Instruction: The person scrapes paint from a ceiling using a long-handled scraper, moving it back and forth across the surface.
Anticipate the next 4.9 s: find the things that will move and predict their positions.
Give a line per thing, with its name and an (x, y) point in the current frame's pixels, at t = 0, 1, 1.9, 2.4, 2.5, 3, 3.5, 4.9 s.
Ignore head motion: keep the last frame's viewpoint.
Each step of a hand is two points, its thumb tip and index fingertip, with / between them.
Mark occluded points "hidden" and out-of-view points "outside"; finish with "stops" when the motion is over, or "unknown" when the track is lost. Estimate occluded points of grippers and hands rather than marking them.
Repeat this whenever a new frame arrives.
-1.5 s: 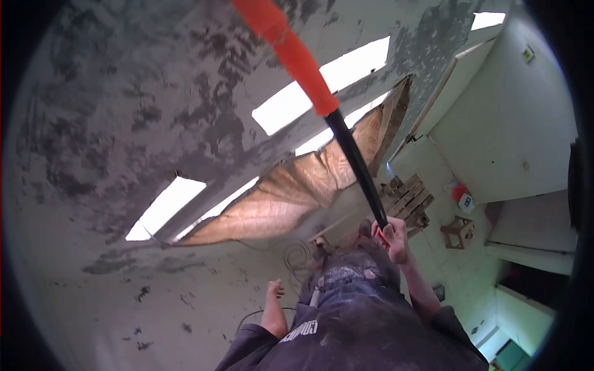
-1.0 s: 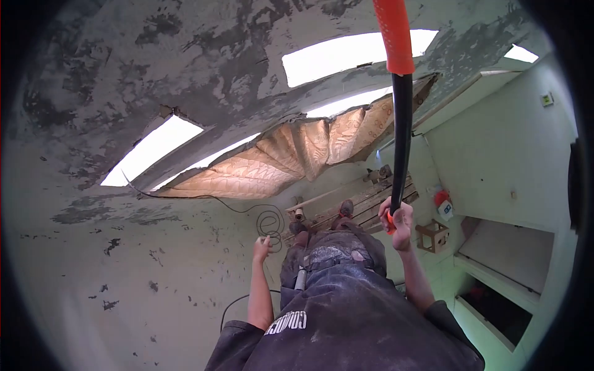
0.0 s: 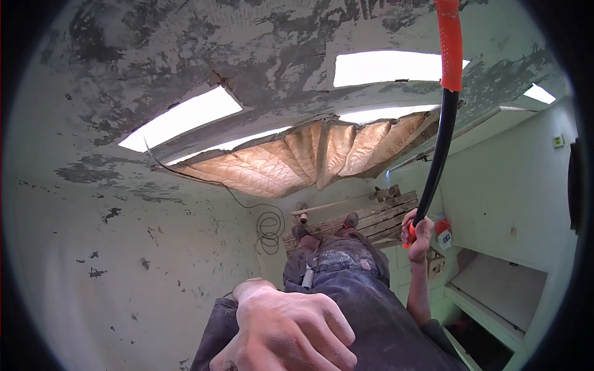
long-handled orange and black scraper: (452, 82) (406, 98) (432, 73) (440, 70) (439, 77) (452, 64) (459, 59) (461, 47)
left hand: outside/(285, 367) (415, 86)/(387, 40) outside outside outside unknown
right hand: (426, 221)/(406, 224) (411, 234)/(392, 242) (408, 241)/(391, 253) (415, 229)/(401, 244) (418, 234)/(402, 247) (422, 228)/(400, 244) (432, 221)/(411, 237) (435, 217)/(415, 236)

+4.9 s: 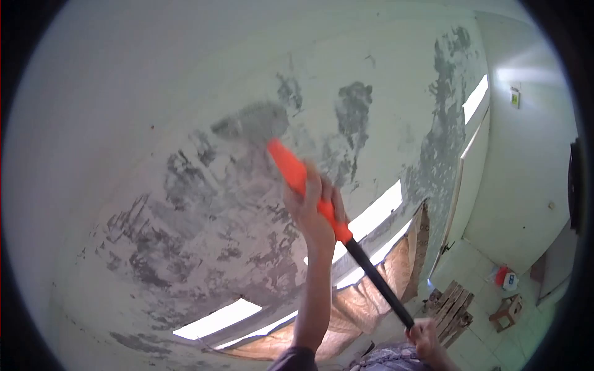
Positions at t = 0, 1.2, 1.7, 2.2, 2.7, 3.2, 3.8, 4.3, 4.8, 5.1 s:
long-handled orange and black scraper: (343, 234) (385, 250) (386, 252) (395, 230) (394, 238) (394, 242) (383, 184) (394, 228) (401, 225) (403, 209)
left hand: (313, 172)/(318, 179) (382, 197)/(373, 195) (383, 200)/(373, 192) (391, 179)/(381, 171) (392, 187)/(384, 180) (390, 189)/(381, 183) (375, 124)/(364, 122) (388, 176)/(375, 171) (390, 178)/(377, 171) (391, 162)/(376, 157)
right hand: (411, 324)/(410, 340) (420, 335)/(413, 348) (428, 336)/(421, 350) (432, 324)/(424, 341) (430, 332)/(418, 347) (433, 328)/(425, 345) (435, 298)/(433, 318) (447, 315)/(441, 334) (454, 297)/(453, 315) (467, 278)/(467, 293)

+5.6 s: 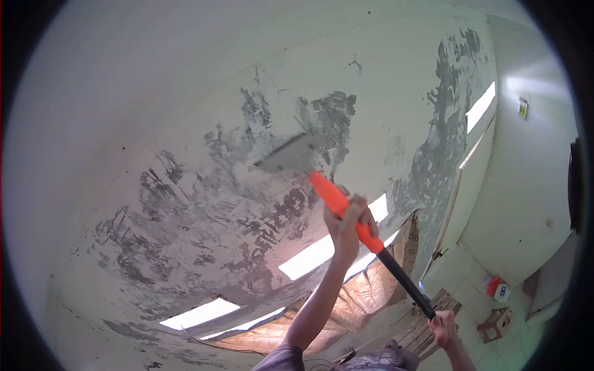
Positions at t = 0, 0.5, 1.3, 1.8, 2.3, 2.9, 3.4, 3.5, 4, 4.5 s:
long-handled orange and black scraper: (374, 244) (380, 263) (375, 242) (378, 220) (381, 243) (387, 211) (382, 232) (388, 191) (397, 216) (395, 209)
left hand: (351, 198)/(340, 190) (374, 217)/(364, 211) (370, 187)/(363, 187) (370, 163)/(362, 156) (375, 186)/(365, 181) (385, 159)/(378, 154) (383, 175)/(373, 170) (389, 141)/(377, 137) (399, 163)/(387, 158) (400, 153)/(390, 150)
right hand: (434, 317)/(434, 324) (421, 342)/(415, 358) (412, 333)/(410, 343) (414, 324)/(409, 339) (413, 339)/(407, 353) (407, 327)/(399, 341) (402, 341)/(395, 356) (404, 321)/(396, 339) (413, 343)/(404, 358) (405, 337)/(393, 354)

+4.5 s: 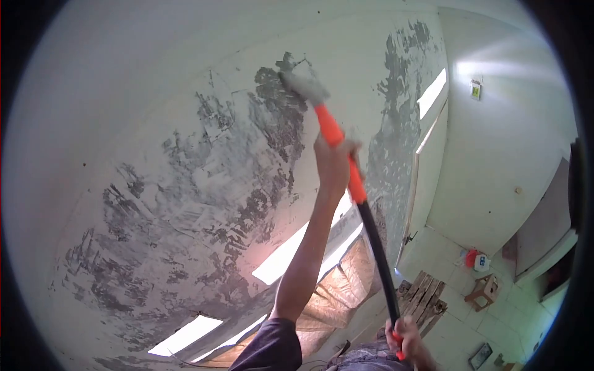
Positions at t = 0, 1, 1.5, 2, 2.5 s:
long-handled orange and black scraper: (358, 195) (351, 197) (343, 210) (332, 221) (364, 235)
left hand: (355, 140)/(346, 138) (345, 139)/(337, 139) (328, 150)/(317, 149) (325, 153)/(314, 154) (359, 208)/(352, 206)
right hand: (397, 317)/(389, 337) (402, 331)/(393, 349) (405, 323)/(399, 334) (386, 333)/(384, 353) (403, 330)/(394, 344)

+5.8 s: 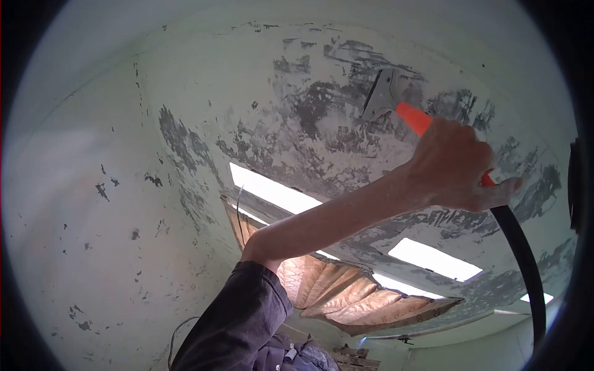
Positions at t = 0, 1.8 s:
long-handled orange and black scraper: (487, 182) (467, 178)
left hand: (504, 189)/(459, 179) (495, 188)/(444, 183)

